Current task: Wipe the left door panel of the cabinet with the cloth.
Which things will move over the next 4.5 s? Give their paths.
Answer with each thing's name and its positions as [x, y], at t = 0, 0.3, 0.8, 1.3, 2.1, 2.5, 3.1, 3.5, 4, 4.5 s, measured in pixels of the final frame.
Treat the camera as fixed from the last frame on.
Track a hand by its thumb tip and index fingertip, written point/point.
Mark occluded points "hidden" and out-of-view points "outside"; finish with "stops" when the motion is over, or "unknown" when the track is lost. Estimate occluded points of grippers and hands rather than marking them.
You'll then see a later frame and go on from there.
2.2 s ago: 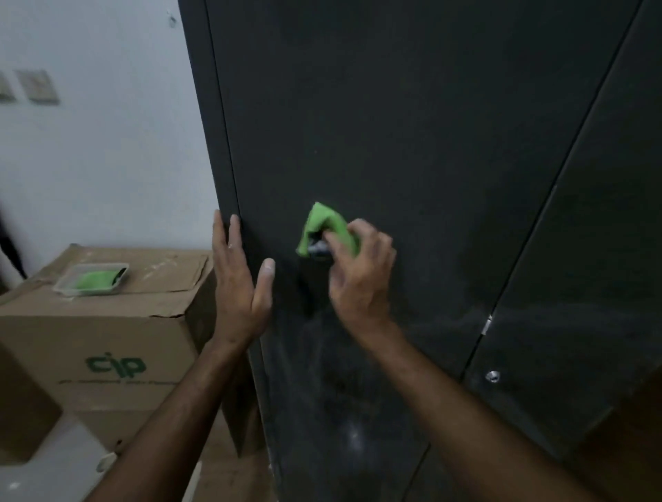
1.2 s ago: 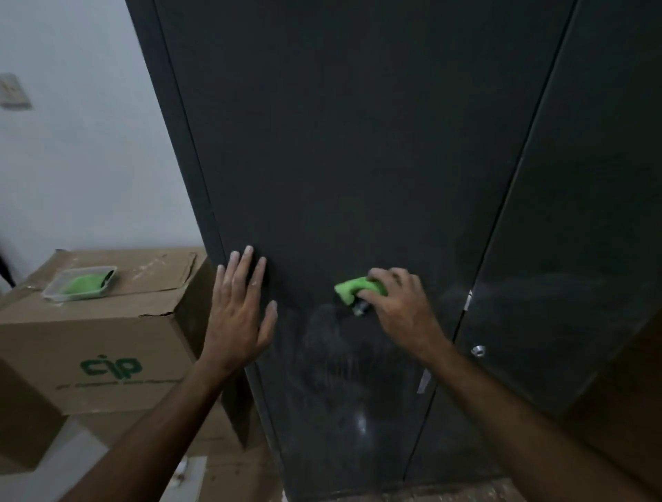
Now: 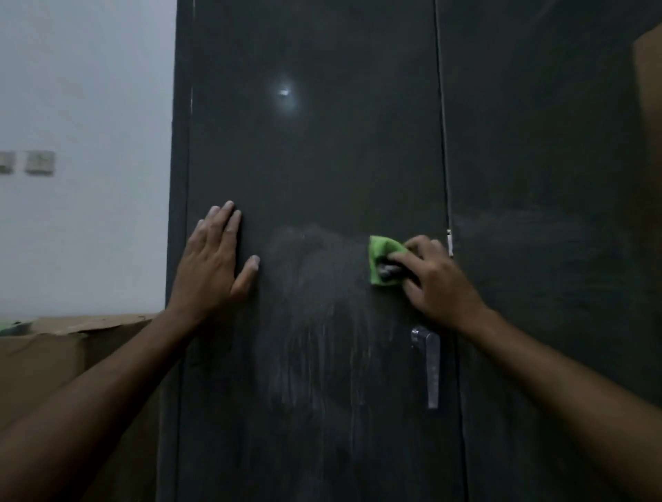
green and grey cloth: [387, 261] [392, 226] [331, 277] [319, 263] [204, 288] [179, 262] [232, 225] [265, 268] [231, 360] [202, 335]
left hand: [256, 255]/[234, 212] [251, 260]/[233, 211] [229, 267]/[215, 225] [208, 272]/[191, 230] [179, 271]/[166, 235] [168, 269]/[150, 234] [156, 271]/[158, 241] [175, 304]/[168, 268] [167, 317]/[169, 281] [150, 313]/[171, 283]
right hand: [409, 278]/[392, 257] [400, 253]/[395, 230] [341, 292]/[334, 272] [328, 272]/[321, 258] [221, 304]/[204, 283] [199, 282]/[178, 261] [247, 252]/[236, 227] [279, 293]/[268, 267] [256, 362]/[234, 348] [229, 351]/[212, 332]

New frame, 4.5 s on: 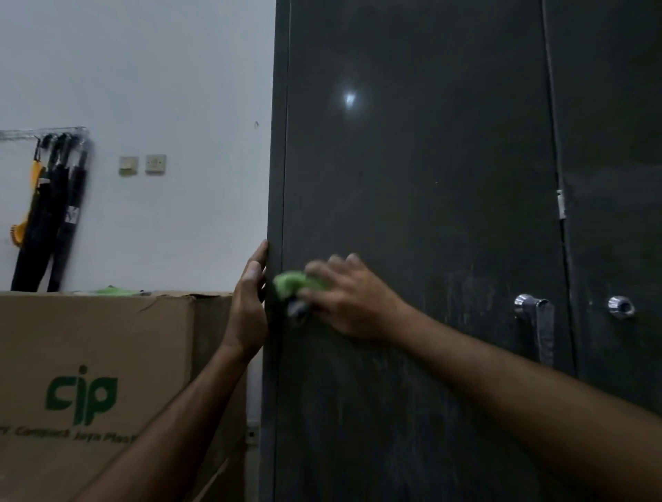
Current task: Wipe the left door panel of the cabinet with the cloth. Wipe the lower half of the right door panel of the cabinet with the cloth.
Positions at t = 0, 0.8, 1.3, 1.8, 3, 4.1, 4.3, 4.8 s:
green and grey cloth: [297, 292] [347, 317] [372, 252] [381, 203] [367, 285] [583, 193] [550, 224] [651, 205]
left hand: [257, 264]/[270, 243] [324, 294]/[331, 284] [375, 259]/[366, 262] [306, 276]/[292, 242] [304, 280]/[287, 244] [448, 271]/[432, 229] [478, 262]/[463, 219] [546, 233]/[531, 194]
right hand: [321, 309]/[306, 290] [353, 286]/[336, 288] [380, 265]/[381, 237] [377, 226]/[376, 185] [392, 309]/[359, 277] [570, 202]/[600, 161] [547, 233]/[537, 192] [656, 208]/outside

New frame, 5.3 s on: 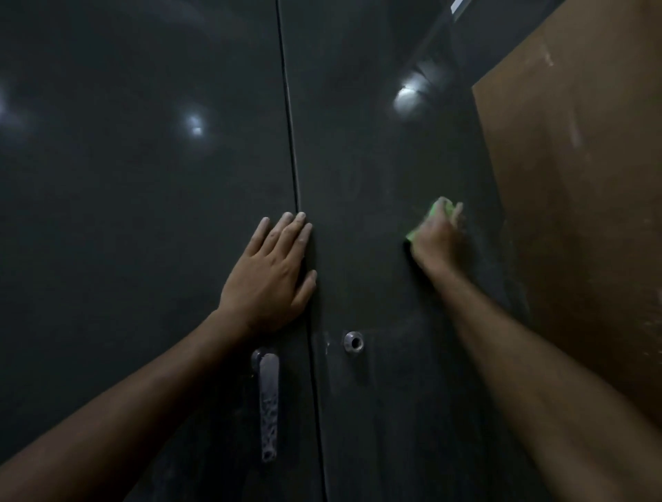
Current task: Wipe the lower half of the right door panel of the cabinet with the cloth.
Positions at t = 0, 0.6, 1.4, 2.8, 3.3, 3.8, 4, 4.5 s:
green and grey cloth: [434, 217] [402, 261] [409, 186] [501, 249] [506, 252] [483, 294] [526, 344] [511, 323]
right hand: [428, 220]/[439, 201] [396, 266]/[398, 233] [406, 189]/[414, 174] [497, 252]/[502, 242] [502, 251]/[504, 250] [484, 295]/[495, 276] [526, 344]/[536, 333] [508, 324]/[524, 312]

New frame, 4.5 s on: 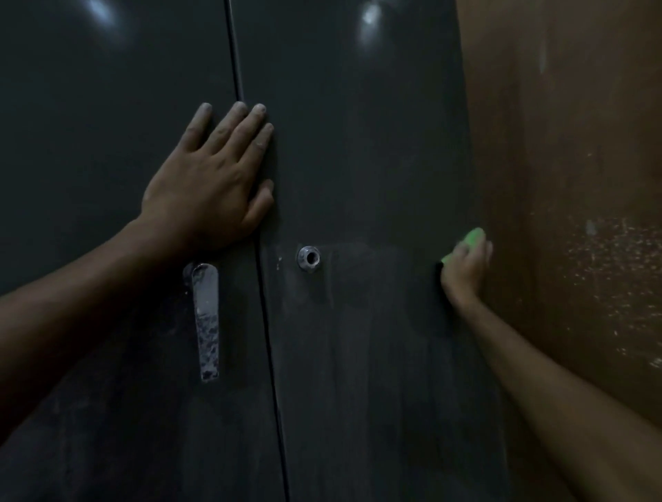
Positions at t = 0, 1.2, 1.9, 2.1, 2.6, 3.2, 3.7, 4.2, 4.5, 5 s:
green and grey cloth: [467, 246] [306, 269] [348, 262] [326, 330] [403, 316] [487, 274] [471, 241] [357, 272] [263, 317] [259, 384]
left hand: [272, 179]/[262, 116] [269, 177]/[261, 114] [270, 176]/[261, 117] [269, 178]/[261, 118] [270, 177]/[261, 116] [271, 177]/[263, 118] [272, 177]/[263, 117] [264, 177]/[261, 123] [226, 171]/[243, 142] [55, 297]/[93, 240]
right hand: [465, 246]/[480, 235] [307, 273]/[325, 235] [343, 269]/[363, 238] [328, 343]/[336, 302] [401, 328]/[414, 295] [489, 272]/[491, 271] [466, 244]/[485, 236] [350, 283]/[375, 250] [274, 346]/[264, 292] [270, 386]/[258, 335]

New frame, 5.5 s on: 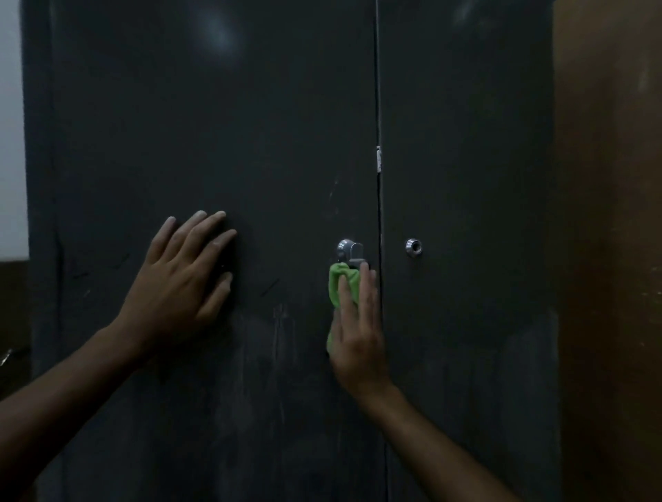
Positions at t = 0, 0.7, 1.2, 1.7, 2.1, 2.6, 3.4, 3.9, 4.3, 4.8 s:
green and grey cloth: [343, 294] [364, 286] [363, 298] [369, 312] [321, 183] [289, 219] [343, 356] [362, 282] [371, 307] [373, 314]
left hand: [229, 276]/[227, 230] [221, 282]/[212, 229] stops
right hand: [341, 311]/[345, 275] [369, 268]/[354, 285] [374, 274]/[370, 303] [367, 296]/[366, 264] [316, 187]/[308, 153] [300, 227]/[297, 174] [356, 389]/[337, 340] [372, 294]/[374, 261] [377, 313]/[374, 286] [374, 316]/[370, 292]

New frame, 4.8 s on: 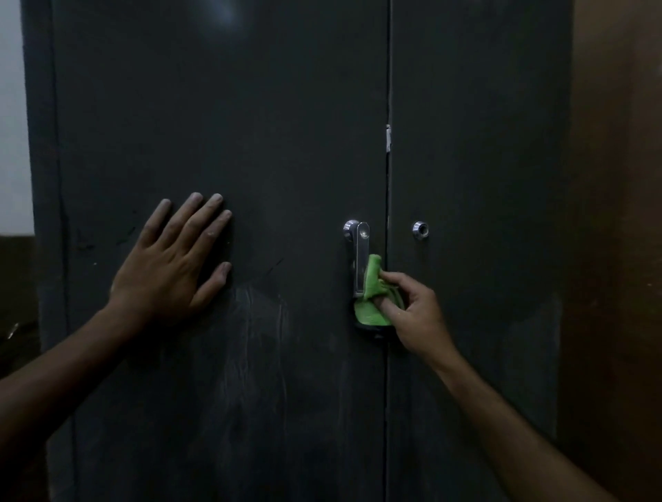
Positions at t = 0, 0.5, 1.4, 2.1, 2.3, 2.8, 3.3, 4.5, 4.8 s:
green and grey cloth: [375, 296] [310, 340] [184, 339] [77, 223] [84, 391] [185, 325] [284, 261] [128, 437] [43, 454]
left hand: [225, 262]/[217, 207] [204, 277]/[201, 226] [59, 310]/[34, 257] outside/[39, 271] outside/[47, 283] [22, 334]/[66, 314] [50, 338]/[56, 312] [15, 359]/[65, 325] outside/[64, 332]
right hand: [376, 299]/[373, 274] [323, 354]/[317, 322] [203, 348]/[181, 324] [98, 250]/[82, 206] [119, 399]/[82, 379] [204, 339]/[182, 315] [304, 281]/[284, 255] [158, 439]/[131, 436] [74, 474]/[38, 452]

